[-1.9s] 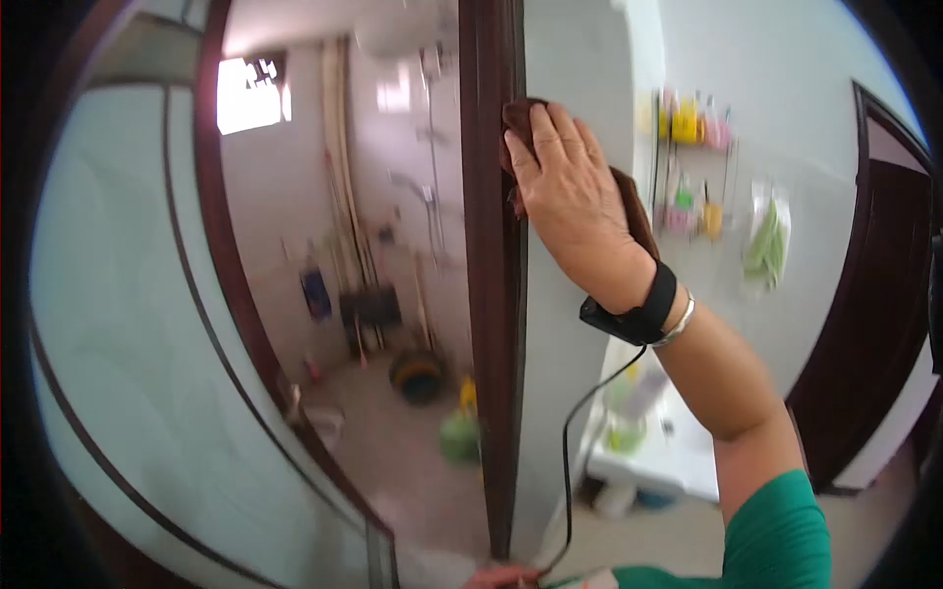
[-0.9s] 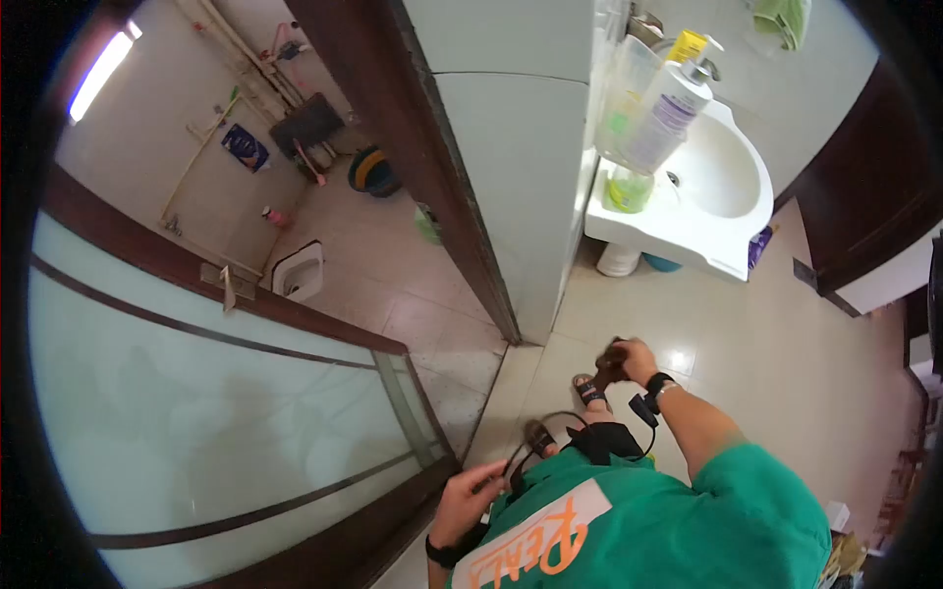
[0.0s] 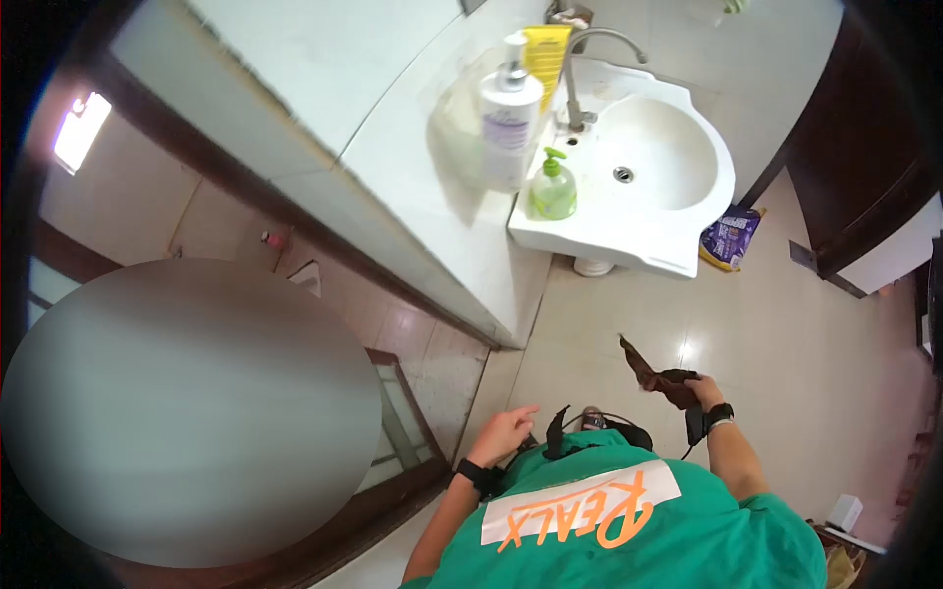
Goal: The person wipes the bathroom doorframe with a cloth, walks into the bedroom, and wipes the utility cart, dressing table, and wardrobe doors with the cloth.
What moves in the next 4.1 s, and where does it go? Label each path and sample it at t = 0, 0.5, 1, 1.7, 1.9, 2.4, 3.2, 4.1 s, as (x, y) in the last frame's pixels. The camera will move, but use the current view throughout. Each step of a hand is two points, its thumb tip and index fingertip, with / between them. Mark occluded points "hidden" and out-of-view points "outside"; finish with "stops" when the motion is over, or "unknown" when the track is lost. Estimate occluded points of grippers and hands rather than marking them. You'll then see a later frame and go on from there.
brown cloth: (662, 378) (709, 422) (727, 453) (752, 468) (760, 456) (779, 458) (794, 469) (841, 447)
left hand: (529, 423)/(535, 408) (624, 378)/(631, 366) (707, 311)/(711, 305) (826, 333)/(827, 335) (828, 326)/(828, 328) (858, 295)/(857, 298) (893, 319)/(892, 323) unknown
right hand: (683, 381)/(681, 380) (729, 426)/(725, 425) (735, 455)/(735, 457) (761, 467)/(758, 467) (764, 471)/(760, 476) (783, 465)/(781, 467) (803, 476)/(797, 479) (846, 452)/(841, 453)

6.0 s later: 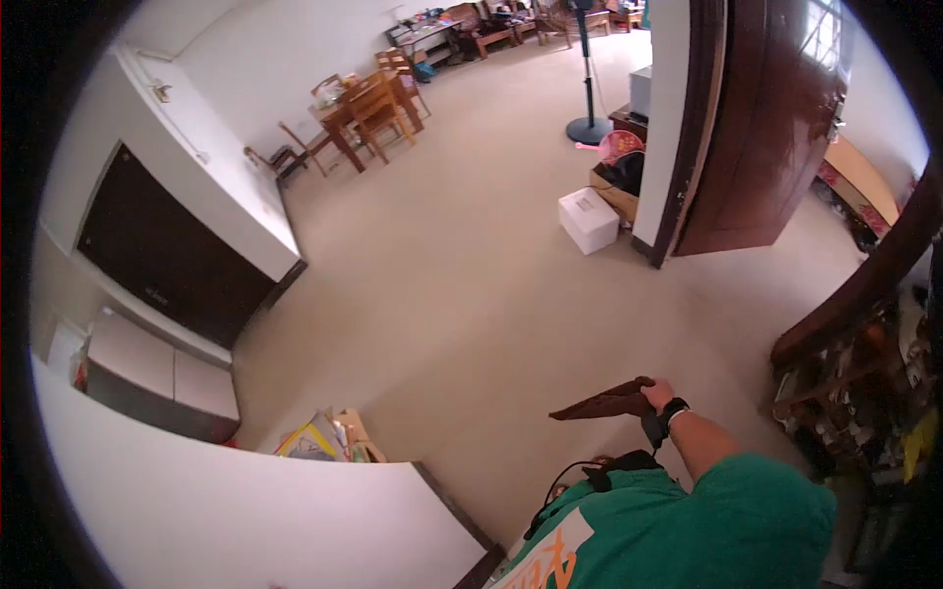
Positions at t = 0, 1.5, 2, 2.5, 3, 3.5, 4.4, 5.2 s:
brown cloth: hidden (542, 215) (492, 161) (537, 182) (507, 162) (519, 113) (534, 84) (562, 60)

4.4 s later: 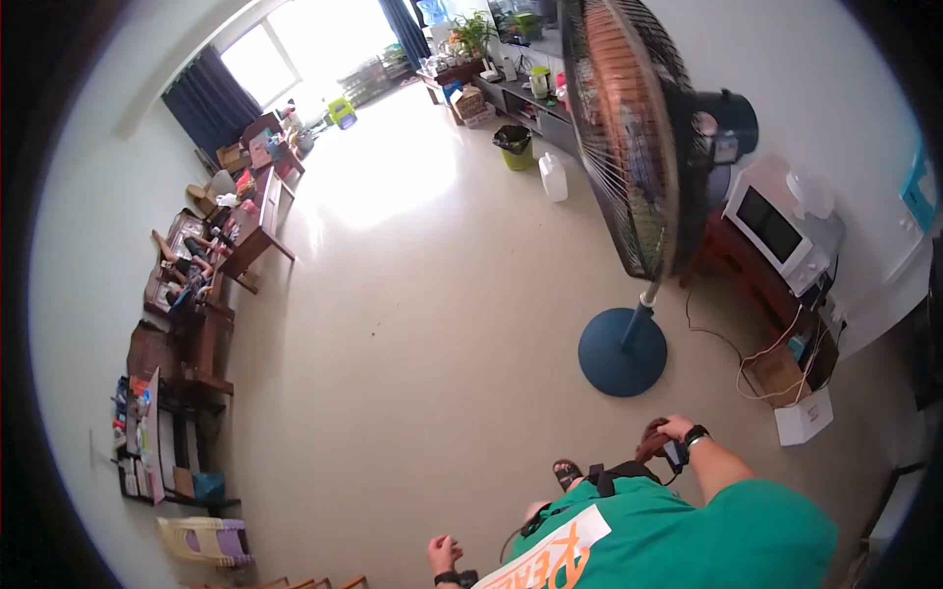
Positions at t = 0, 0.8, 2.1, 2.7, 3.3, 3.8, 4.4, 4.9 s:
brown cloth: (651, 439) (532, 321) (524, 189) (532, 130) (433, 80) (405, 71) (382, 71) (380, 63)
left hand: (450, 537)/(448, 535) (348, 310)/(349, 310) (450, 117)/(453, 118) (473, 105)/(475, 106) (419, 88)/(419, 90) (400, 75)/(402, 78) (373, 70)/(374, 70) (374, 62)/(376, 63)
right hand: (656, 431)/(653, 427) (541, 312)/(545, 313) (533, 182)/(541, 188) (535, 124)/(545, 129) (434, 79)/(435, 79) (406, 66)/(405, 68) (388, 71)/(389, 74) (384, 61)/(384, 64)

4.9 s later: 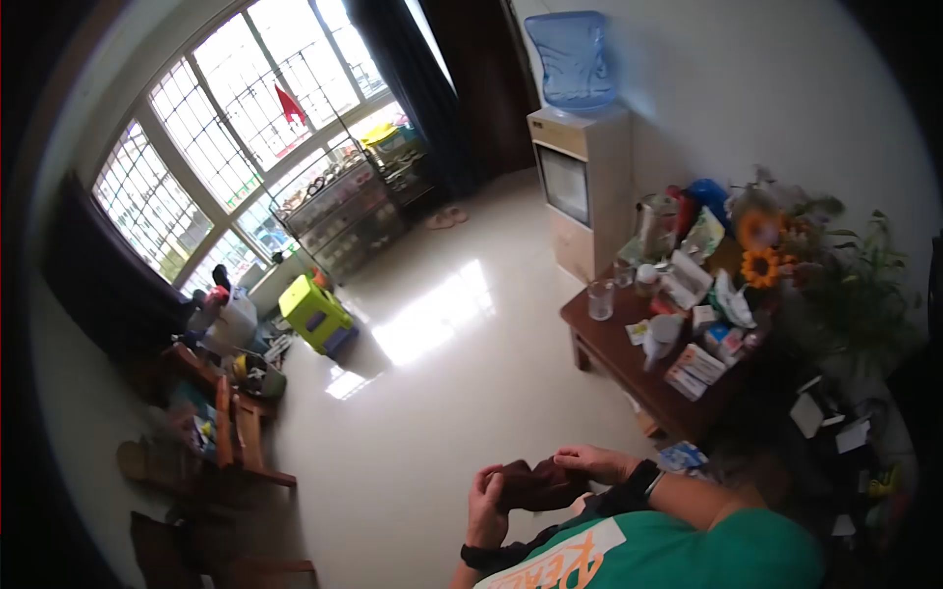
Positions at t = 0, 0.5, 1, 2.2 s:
brown cloth: (535, 484) (445, 322) (431, 218) (477, 121)
left hand: (496, 476)/(500, 466) (425, 338)/(428, 319) (419, 228)/(427, 226) (453, 100)/(459, 94)
right hand: (555, 462)/(545, 464) (457, 305)/(451, 308) (438, 203)/(439, 207) (483, 116)/(481, 120)

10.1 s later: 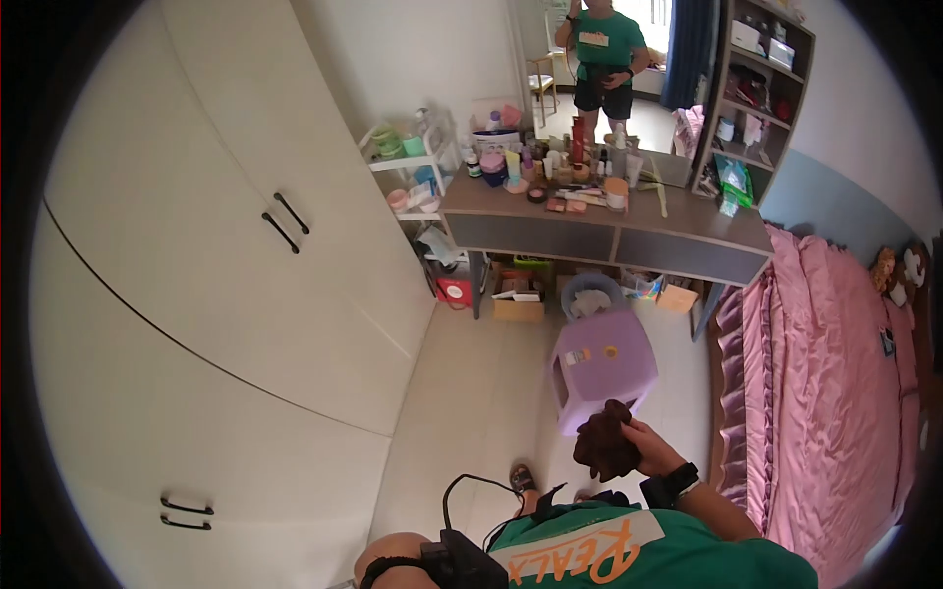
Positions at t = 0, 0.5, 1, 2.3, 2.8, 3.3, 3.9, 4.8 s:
brown cloth: hidden hidden hidden (444, 120) (424, 128) (441, 118) (443, 132) (424, 175)

